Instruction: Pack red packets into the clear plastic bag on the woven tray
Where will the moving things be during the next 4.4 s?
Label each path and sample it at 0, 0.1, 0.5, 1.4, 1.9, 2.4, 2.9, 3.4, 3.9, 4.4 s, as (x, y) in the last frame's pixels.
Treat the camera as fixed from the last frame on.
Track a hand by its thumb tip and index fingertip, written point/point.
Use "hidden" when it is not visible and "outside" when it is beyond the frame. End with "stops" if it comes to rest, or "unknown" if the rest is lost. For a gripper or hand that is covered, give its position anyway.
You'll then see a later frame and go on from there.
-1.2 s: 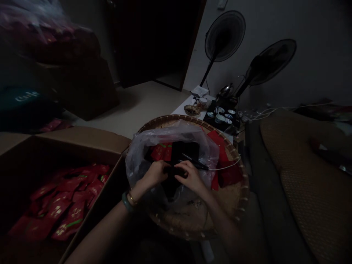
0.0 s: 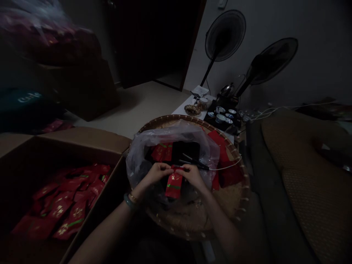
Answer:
red packet with gold and green print: (174, 184) (175, 182) (177, 180) (177, 181) (175, 175) (176, 172) (177, 168) (175, 163) (180, 168) (182, 168)
left hand: (175, 170)/(173, 172) (177, 173)/(174, 170) (179, 190)/(179, 183) (177, 187)/(175, 184) (177, 165)/(175, 166) (181, 164)/(178, 165) (183, 168)/(181, 167) (180, 164)/(179, 163) (187, 167)/(185, 166) (187, 171)/(184, 170)
right hand: (176, 170)/(178, 173) (177, 169)/(178, 172) (174, 169)/(177, 169) (176, 170)/(180, 171) (179, 167)/(179, 165) (180, 163)/(181, 164) (182, 159)/(181, 160) (189, 163)/(189, 154) (188, 159)/(185, 154) (189, 158)/(187, 154)

